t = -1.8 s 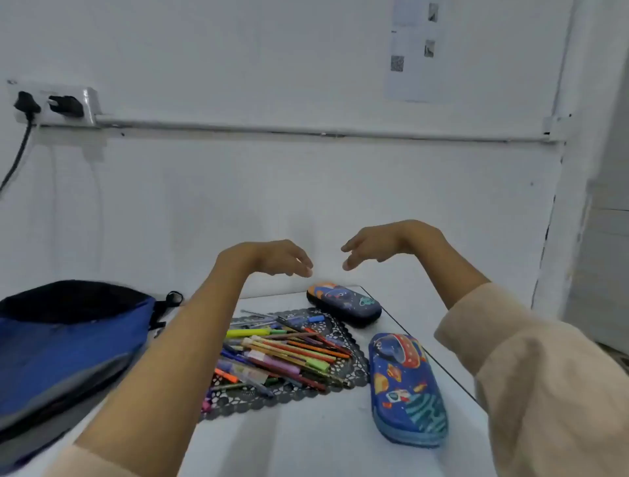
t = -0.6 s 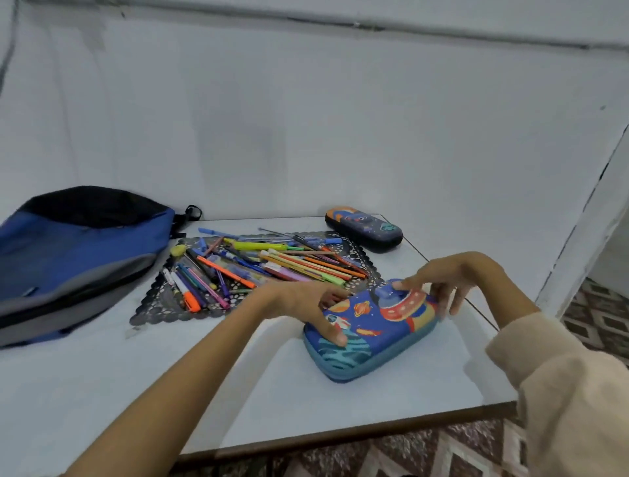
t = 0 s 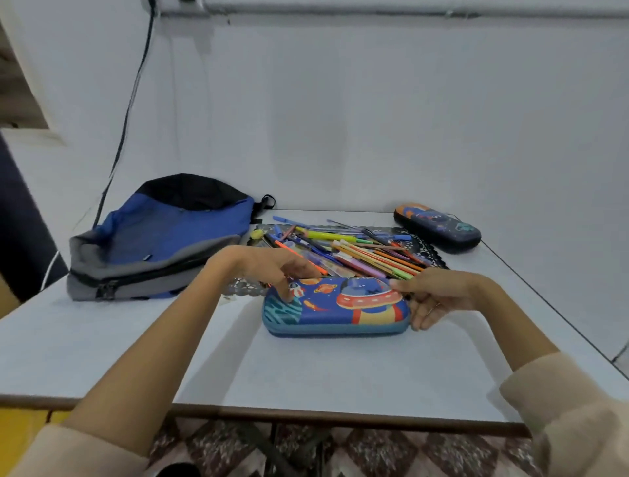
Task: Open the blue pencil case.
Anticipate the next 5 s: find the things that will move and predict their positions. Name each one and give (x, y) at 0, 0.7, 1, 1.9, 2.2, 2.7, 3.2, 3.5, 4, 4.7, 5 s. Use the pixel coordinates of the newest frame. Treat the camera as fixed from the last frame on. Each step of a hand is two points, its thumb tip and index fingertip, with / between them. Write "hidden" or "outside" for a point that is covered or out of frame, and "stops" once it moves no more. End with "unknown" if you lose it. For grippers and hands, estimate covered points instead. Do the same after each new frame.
blue space-print pencil case: (336, 306) (338, 310) (338, 310) (332, 303) (332, 305) (332, 304) (331, 306) (331, 306) (335, 307) (347, 348) (354, 347)
left hand: (293, 302)/(322, 278) (362, 318)/(367, 275) (362, 317)/(366, 275) (374, 340)/(336, 344) (358, 336)/(334, 344) (272, 326)/(262, 331) (269, 277)/(266, 277) (281, 272)/(283, 268) (343, 320)/(358, 274) (291, 319)/(298, 318) (294, 330)/(301, 304)
right hand: (388, 285)/(397, 309) (413, 319)/(410, 315) (406, 344)/(410, 342) (381, 337)/(362, 293) (380, 338)/(362, 295) (382, 338)/(363, 297) (382, 336)/(364, 297) (382, 336)/(363, 296) (379, 333)/(381, 263) (386, 295)/(379, 284) (381, 289)/(377, 279)

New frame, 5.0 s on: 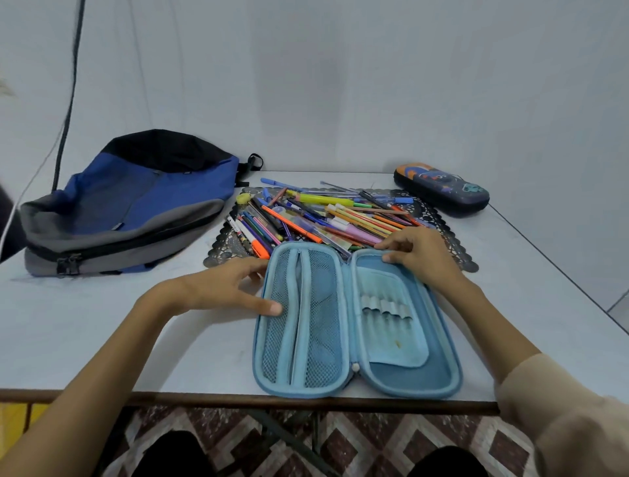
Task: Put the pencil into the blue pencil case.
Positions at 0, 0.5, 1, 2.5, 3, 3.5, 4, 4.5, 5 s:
bunch of pencils: (371, 219) (371, 219) (377, 220) (388, 194) (379, 210) (391, 195) (393, 208) (385, 205) (376, 213)
left hand: (285, 307)/(293, 277) (261, 268)/(248, 234) (250, 289)/(244, 252) stops
right hand: (382, 258)/(377, 247) (380, 217)/(374, 212) (380, 222)/(379, 225) (369, 186)/(379, 196) (352, 230)/(364, 224) (370, 193)/(380, 199) (371, 222)/(384, 213) (363, 205)/(375, 202) (363, 220)/(371, 214)

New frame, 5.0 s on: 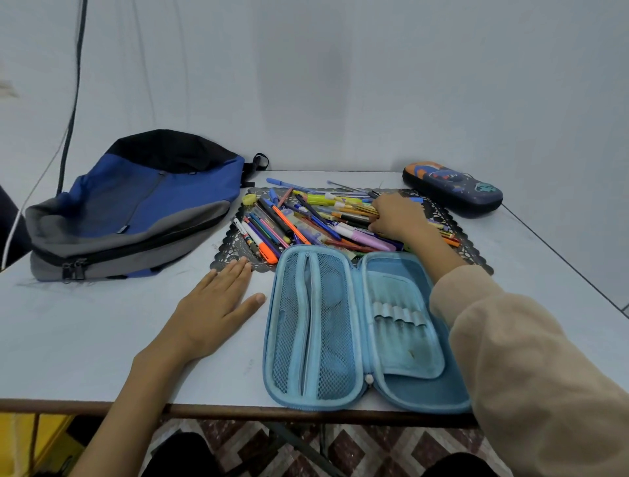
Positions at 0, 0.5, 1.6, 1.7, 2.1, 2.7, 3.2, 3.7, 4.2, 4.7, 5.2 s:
bunch of pencils: (388, 216) (391, 214) (394, 217) (394, 217) (395, 217) (395, 218) (388, 184) (353, 133) (323, 140) (322, 155) (324, 161)
left hand: (259, 296)/(252, 257) (259, 297)/(251, 257) (260, 297)/(251, 258) (260, 297)/(251, 257) (258, 297)/(251, 257) (259, 296)/(251, 257) (262, 287)/(248, 253) (308, 216)/(338, 210) (309, 217)/(331, 206) (309, 207)/(320, 198) (315, 207)/(320, 200)
right hand: (373, 222)/(380, 216) (374, 219)/(382, 208) (374, 221)/(383, 218) (376, 221)/(385, 219) (372, 221)/(382, 213) (379, 222)/(381, 217) (371, 185)/(373, 188) (338, 88)/(345, 132) (284, 113)/(315, 153) (279, 143)/(284, 150) (281, 123)/(294, 146)

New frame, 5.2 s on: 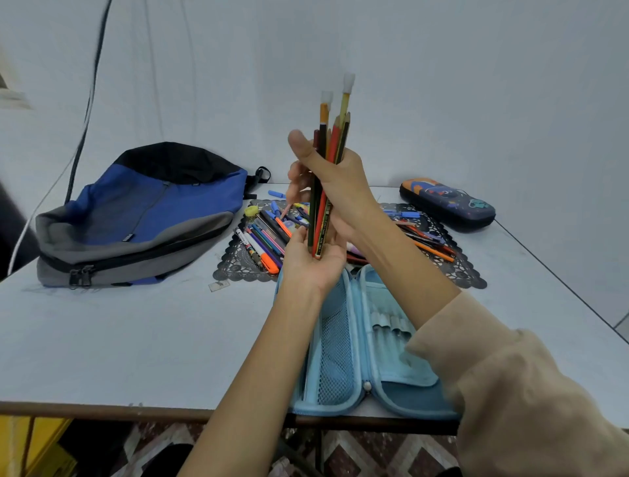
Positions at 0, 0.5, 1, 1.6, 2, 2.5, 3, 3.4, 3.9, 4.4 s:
bunch of pencils: (326, 177) (320, 174) (321, 187) (331, 189) (334, 209) (329, 222) (312, 265) (309, 281) (307, 294) (304, 298)
left hand: (317, 219)/(322, 213) (310, 222)/(324, 212) (318, 230)/(326, 220) (307, 223)/(324, 213) (304, 287)/(308, 263) (301, 284)/(304, 263) (291, 276)/(293, 254) (301, 272)/(292, 256) (290, 273)/(289, 256) (290, 273)/(289, 261)
right hand: (288, 141)/(299, 163) (288, 160)/(295, 173) (293, 156)/(311, 191) (302, 152)/(325, 176) (311, 172)/(331, 196) (308, 187)/(325, 208) (300, 230)/(302, 239) (298, 234)/(295, 244) (295, 247)/(296, 256) (304, 232)/(291, 254)

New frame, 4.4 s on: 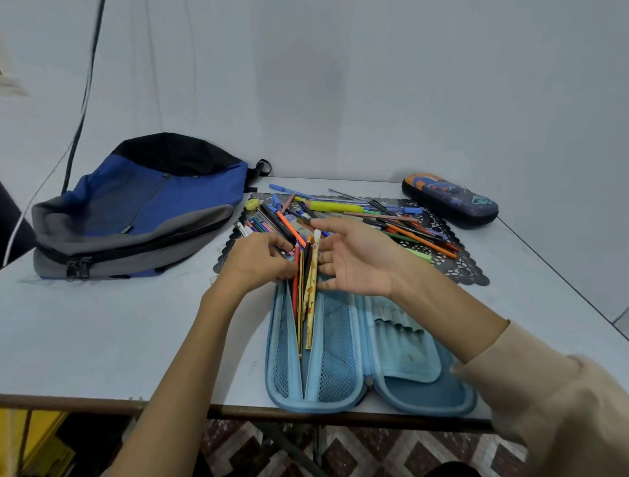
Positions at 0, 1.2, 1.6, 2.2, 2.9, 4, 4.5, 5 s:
bunch of pencils: (307, 293) (307, 304) (306, 316) (304, 324) stops
left hand: (292, 267)/(291, 255) (292, 267)/(291, 256) (296, 266)/(290, 250) (302, 263)/(291, 240) (307, 268)/(297, 245) (306, 276)/(298, 254) (307, 275)/(298, 256) (313, 271)/(306, 262)
right hand: (307, 226)/(294, 248) (305, 239)/(301, 248) (312, 250)/(305, 256) (306, 266)/(303, 263) (307, 268)/(310, 261) (311, 288)/(310, 269) (324, 278)/(320, 255) (325, 274)/(327, 250)

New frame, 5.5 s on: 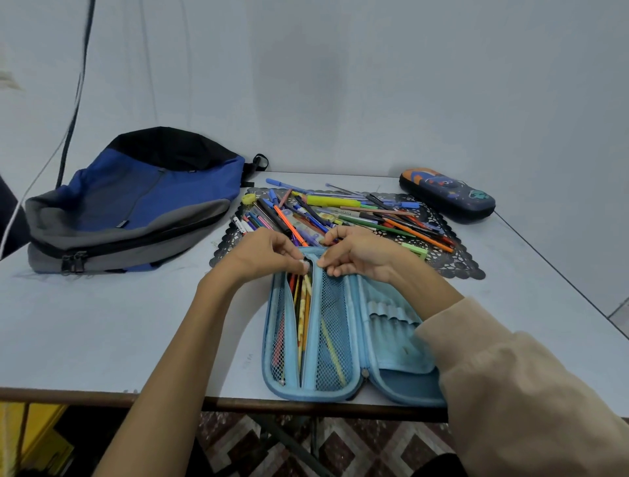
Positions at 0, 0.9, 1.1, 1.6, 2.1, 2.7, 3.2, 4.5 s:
left hand: (311, 270)/(303, 262) (311, 275)/(316, 267) (323, 275)/(310, 265) (316, 284)/(309, 265) (317, 286)/(307, 260) (310, 270)/(305, 256) (329, 282)/(321, 269) (296, 292)/(311, 263)
right hand: (321, 268)/(324, 242) (319, 266)/(326, 244) (320, 266)/(327, 244) (319, 265)/(328, 245) (320, 267)/(330, 247) (320, 267)/(332, 247) (320, 267)/(332, 247) (320, 271)/(328, 255)

